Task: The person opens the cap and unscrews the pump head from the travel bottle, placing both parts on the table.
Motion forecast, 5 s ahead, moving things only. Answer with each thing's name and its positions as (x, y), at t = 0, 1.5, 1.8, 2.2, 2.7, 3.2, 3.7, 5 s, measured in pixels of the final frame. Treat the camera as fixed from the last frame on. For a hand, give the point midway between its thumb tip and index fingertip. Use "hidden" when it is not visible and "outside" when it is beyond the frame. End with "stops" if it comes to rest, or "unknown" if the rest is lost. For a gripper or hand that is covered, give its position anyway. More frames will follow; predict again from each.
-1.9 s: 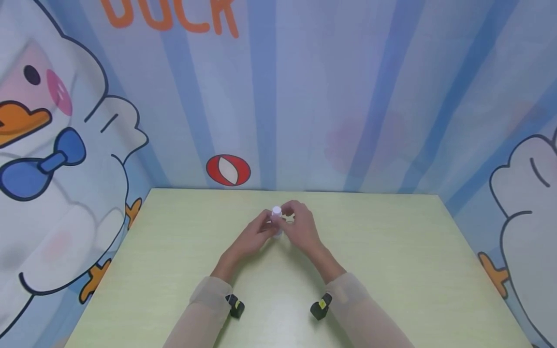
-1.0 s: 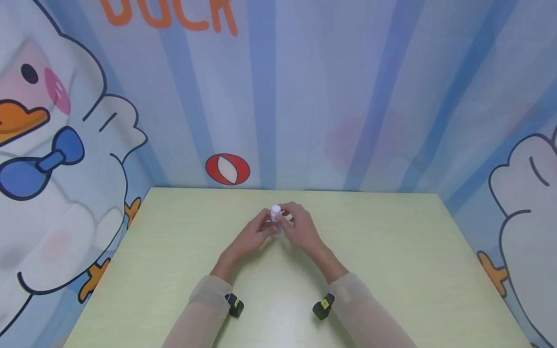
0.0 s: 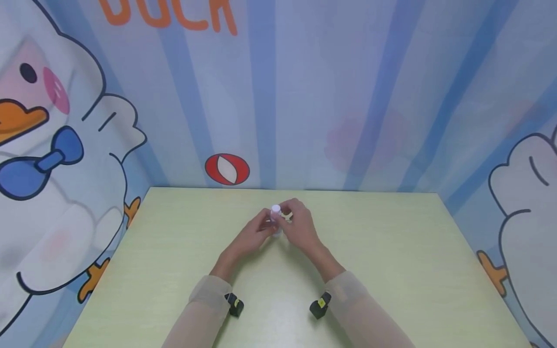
white spray pump head: (276, 211) (275, 211) (276, 211) (276, 209) (277, 207) (278, 207) (282, 207) (288, 209)
right hand: (275, 208) (275, 209) (275, 209) (276, 208) (276, 206) (277, 205) (281, 205) (288, 205)

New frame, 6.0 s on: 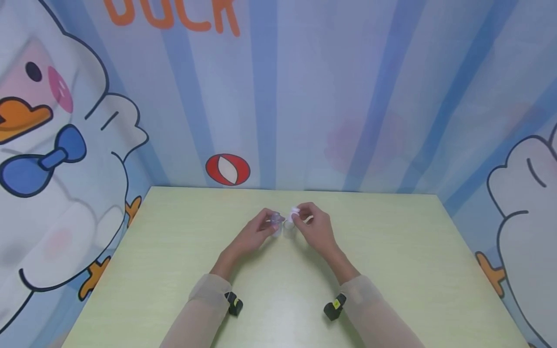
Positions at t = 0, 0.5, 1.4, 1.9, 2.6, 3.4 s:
white spray pump head: (294, 213) (297, 215) (301, 218) (300, 222) (301, 226) (299, 228)
right hand: (293, 209) (296, 211) (299, 214) (299, 218) stops

